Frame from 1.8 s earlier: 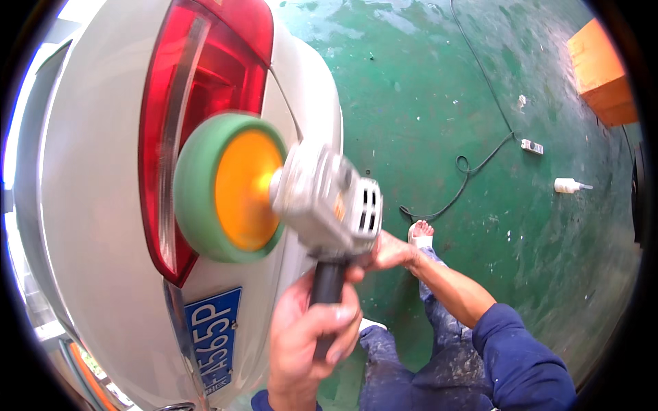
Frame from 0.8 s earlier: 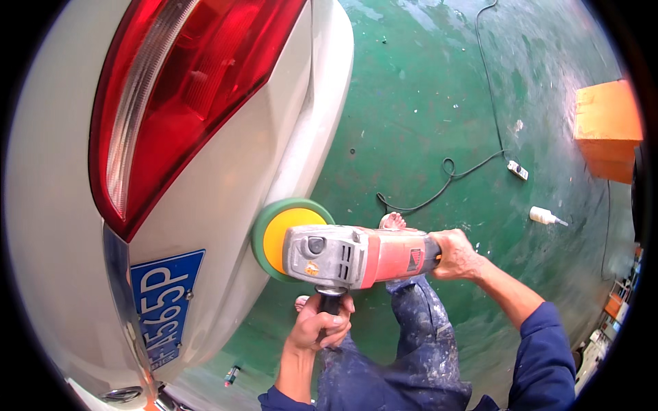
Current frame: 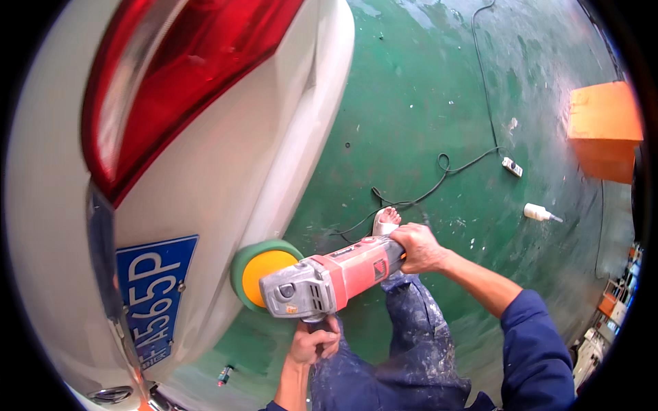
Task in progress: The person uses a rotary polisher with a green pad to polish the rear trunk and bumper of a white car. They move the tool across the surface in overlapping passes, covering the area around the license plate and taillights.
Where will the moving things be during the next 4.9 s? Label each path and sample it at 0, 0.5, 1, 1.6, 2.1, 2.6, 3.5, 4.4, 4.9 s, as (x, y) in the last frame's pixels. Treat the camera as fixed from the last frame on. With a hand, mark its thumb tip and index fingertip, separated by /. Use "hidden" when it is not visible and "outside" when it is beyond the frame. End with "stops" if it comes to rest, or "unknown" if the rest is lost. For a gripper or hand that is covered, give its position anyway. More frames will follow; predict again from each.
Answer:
red and gray rotary polisher with green pad: (327, 282) (381, 128) (316, 275) (314, 291) (301, 317) (308, 311) (280, 317) (279, 276) (322, 197)
left hand: (332, 335)/(333, 329) (381, 186)/(382, 185) (314, 320)/(313, 318) (313, 324)/(307, 315) (298, 351)/(296, 345) (310, 342)/(307, 333) (286, 339)/(279, 338) (293, 306)/(283, 303) (333, 235)/(334, 230)
right hand: (401, 259)/(394, 244) (398, 177)/(399, 165) (338, 275)/(336, 258) (353, 287)/(358, 276) (398, 324)/(399, 313) (395, 297)/(395, 288) (318, 289)/(312, 280) (293, 270)/(287, 260) (308, 234)/(305, 223)

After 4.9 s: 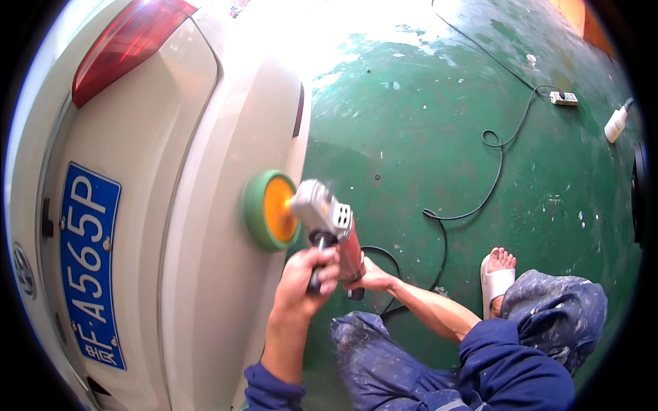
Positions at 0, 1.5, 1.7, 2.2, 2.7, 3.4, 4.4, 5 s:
red and gray rotary polisher with green pad: (329, 221) (326, 82) (317, 69) (281, 233) (300, 51) (278, 240) (293, 170) outside
left hand: (328, 251)/(335, 248) (289, 60)/(308, 62) (269, 62)/(294, 62) (250, 307)/(274, 280) (255, 44)/(277, 39) (252, 322)/(269, 304) (260, 254)/(287, 236) outside
right hand: (344, 287)/(338, 274) (368, 149)/(370, 144) (379, 139)/(381, 129) (371, 241)/(360, 232) (382, 102)/(381, 96) (366, 239)/(358, 231) (398, 224)/(390, 206) outside/(306, 396)

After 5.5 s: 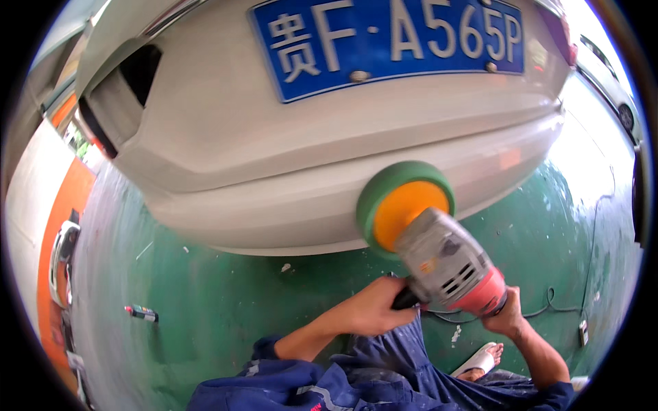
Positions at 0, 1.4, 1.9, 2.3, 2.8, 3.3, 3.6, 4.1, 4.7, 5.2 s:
red and gray rotary polisher with green pad: (452, 265) (239, 287) (345, 297) (254, 293) (395, 287) (284, 294) (312, 295) (458, 248) (403, 259) (512, 224)
left hand: (410, 312)/(417, 296) (237, 287)/(222, 275) (327, 301)/(312, 283) (240, 291)/(242, 284) (382, 299)/(379, 287) (287, 296)/(281, 286) (295, 298)/(290, 284) (457, 280)/(447, 276) (395, 308)/(393, 307) (521, 230)/(524, 237)
right hand: (474, 314)/(476, 301) (313, 314)/(323, 294) (410, 306)/(422, 301) (337, 295)/(339, 291) (433, 292)/(449, 283) (357, 288)/(361, 281) (370, 301)/(375, 287) (433, 284)/(438, 273) (413, 287)/(415, 271) (465, 268)/(467, 255)

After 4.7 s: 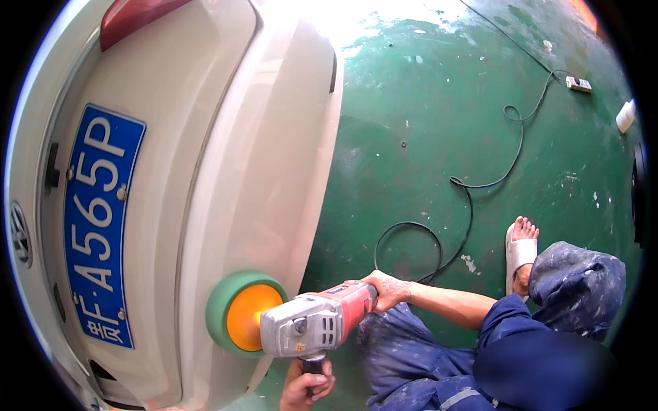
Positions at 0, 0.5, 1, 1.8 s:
red and gray rotary polisher with green pad: (311, 322) (370, 168) (377, 193) (398, 140)
left hand: (323, 379)/(328, 373) (360, 190)/(376, 184) (366, 217)/(383, 212) (365, 165)/(378, 161)
right hand: (363, 311)/(351, 297) (389, 243)/(379, 229) (393, 266)/(385, 249) (444, 198)/(443, 188)

